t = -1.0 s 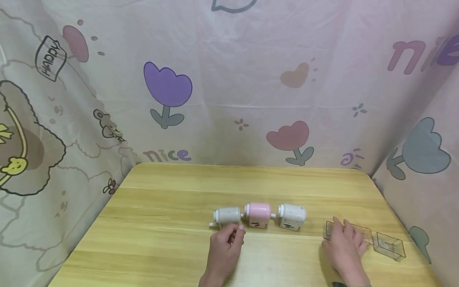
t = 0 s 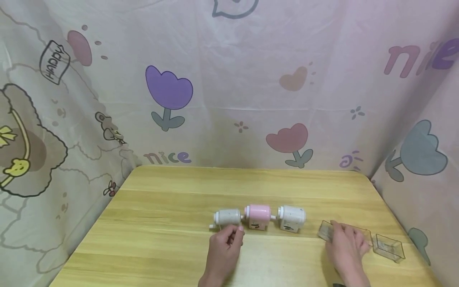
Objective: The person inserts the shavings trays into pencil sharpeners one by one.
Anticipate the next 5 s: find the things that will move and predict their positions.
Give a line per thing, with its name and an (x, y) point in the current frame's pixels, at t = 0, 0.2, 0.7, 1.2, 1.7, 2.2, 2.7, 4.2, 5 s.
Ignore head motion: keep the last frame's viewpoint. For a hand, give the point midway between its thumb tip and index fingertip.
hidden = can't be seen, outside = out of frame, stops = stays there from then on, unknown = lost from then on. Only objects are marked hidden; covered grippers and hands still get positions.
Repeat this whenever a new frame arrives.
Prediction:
gray pencil sharpener: (228, 218) (228, 218) (228, 218) (228, 218) (228, 218) (228, 218) (228, 219) (228, 225) (238, 236)
clear gray shavings tray: (328, 232) (325, 231) (317, 235) (306, 241) (295, 249) (291, 252) stops
left hand: (239, 237) (239, 237) (238, 236) (236, 235) (236, 234) (232, 231) (223, 220) (222, 229) (231, 239)
right hand: (331, 234) (324, 233) (312, 237) (300, 247) (290, 254) (286, 259) stops

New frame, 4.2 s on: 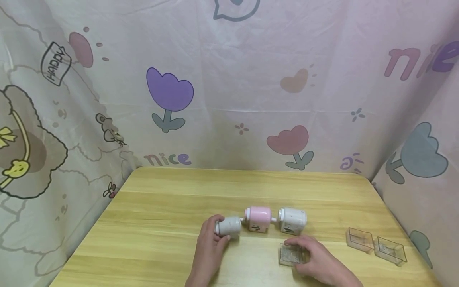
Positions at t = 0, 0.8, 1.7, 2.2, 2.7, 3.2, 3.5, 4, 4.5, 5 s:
gray pencil sharpener: (229, 227) (239, 238) stops
clear gray shavings tray: (291, 254) (291, 254) (289, 253) (281, 247) (272, 243) (268, 242) (267, 241) (264, 243) (260, 244) (257, 245)
left hand: (222, 231) (231, 241) (234, 241) stops
right hand: (286, 260) (286, 260) (289, 261) (280, 251) (271, 246) (266, 245) (265, 245) (261, 246) (258, 248) (255, 248)

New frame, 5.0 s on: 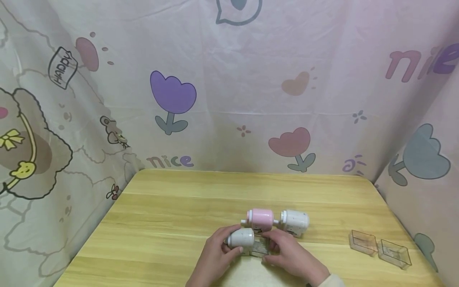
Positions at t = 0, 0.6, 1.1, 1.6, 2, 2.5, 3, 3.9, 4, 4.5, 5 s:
right hand: (257, 250) (255, 249) (256, 247) (254, 247) (253, 246) (252, 246) stops

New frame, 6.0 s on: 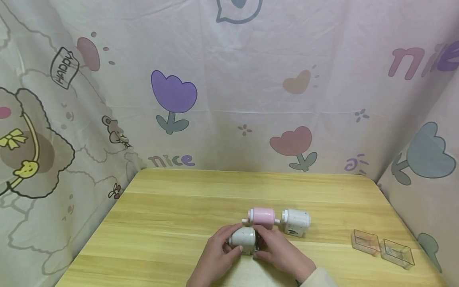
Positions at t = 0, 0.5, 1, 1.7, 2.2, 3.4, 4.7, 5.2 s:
gray pencil sharpener: (243, 239) (244, 239) (243, 239) (243, 239) (243, 239) (244, 239) (235, 232) (231, 230)
left hand: (239, 239) (239, 239) (239, 238) (239, 239) (239, 239) (238, 238) (229, 233) (225, 230)
right hand: (247, 244) (246, 242) (246, 242) (246, 243) (245, 243) (243, 243) (254, 250) (276, 250)

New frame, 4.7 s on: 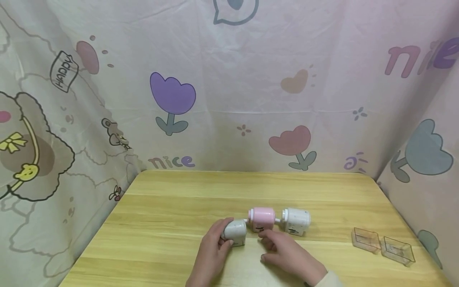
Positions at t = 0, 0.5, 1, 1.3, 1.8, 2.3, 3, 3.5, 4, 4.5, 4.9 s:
clear pink shavings tray: (366, 240) (366, 240) (366, 240) (366, 240) (364, 237) (359, 236) (349, 235) (336, 231) (327, 238) (319, 244) (312, 247)
left hand: (229, 233) (226, 230) (225, 222) (246, 240) (259, 258) stops
right hand: (255, 249) (277, 249) (314, 235) (331, 227) (348, 236) (357, 239) (353, 237) (336, 231) (324, 242) (316, 249) (310, 251)

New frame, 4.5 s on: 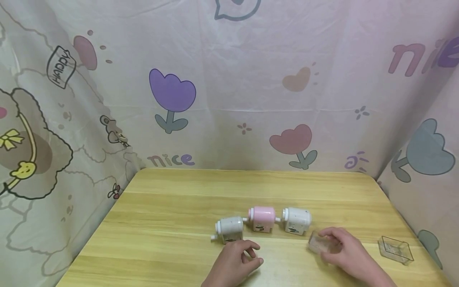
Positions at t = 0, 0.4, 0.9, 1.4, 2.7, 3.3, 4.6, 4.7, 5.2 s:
pink pencil sharpener: (263, 218) (263, 218) (263, 218) (263, 218) (263, 218) (263, 218) (265, 219) (265, 220) (266, 232)
clear pink shavings tray: (321, 244) (313, 247) (305, 251) (300, 253) (294, 254) stops
left hand: (258, 260) (258, 259) (258, 260) (258, 260) (259, 260) (261, 248) (260, 220) (260, 220) (262, 234)
right hand: (317, 248) (310, 251) (300, 254) (295, 257) (288, 259) stops

